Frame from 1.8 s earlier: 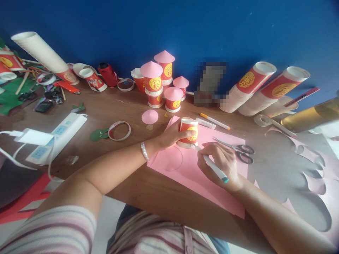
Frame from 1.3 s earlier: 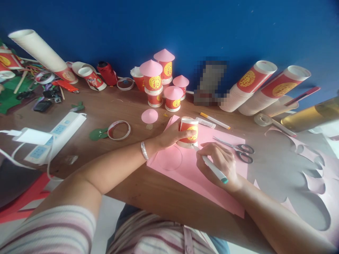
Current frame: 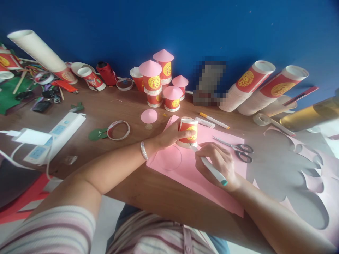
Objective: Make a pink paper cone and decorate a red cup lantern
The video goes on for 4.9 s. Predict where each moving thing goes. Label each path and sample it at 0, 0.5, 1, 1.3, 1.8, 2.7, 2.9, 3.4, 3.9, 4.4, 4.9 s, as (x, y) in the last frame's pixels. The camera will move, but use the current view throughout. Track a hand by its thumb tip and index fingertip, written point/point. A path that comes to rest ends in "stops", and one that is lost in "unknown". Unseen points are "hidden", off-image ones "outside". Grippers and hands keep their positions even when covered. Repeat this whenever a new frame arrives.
white marker with green end: (210, 167) (210, 169) (207, 171) (206, 173) (209, 167) stops
left hand: (197, 133)/(193, 129) (196, 131)/(194, 125) (192, 127)/(195, 123) (194, 132)/(193, 118) (196, 128)/(194, 128) (195, 131)/(193, 125) stops
right hand: (202, 154)/(198, 160) (200, 157)/(197, 163) (197, 159)/(195, 164) (195, 162)/(193, 168) (201, 155)/(198, 160) (203, 153)/(199, 159) stops

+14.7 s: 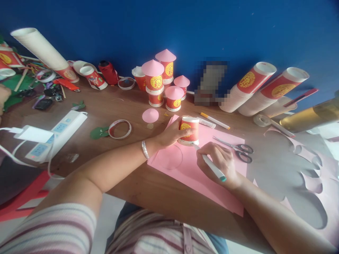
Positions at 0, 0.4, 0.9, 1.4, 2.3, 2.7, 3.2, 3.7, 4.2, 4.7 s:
white marker with green end: (211, 165) (212, 164) (209, 168) (208, 167) (207, 168) stops
right hand: (205, 151)/(201, 159) (205, 153)/(202, 159) (202, 155)/(199, 161) (201, 154)/(198, 160) (199, 155)/(196, 160) (199, 157)/(196, 161) (199, 157)/(196, 163) (199, 158)/(195, 164) (197, 159)/(195, 164) (197, 158)/(194, 161)

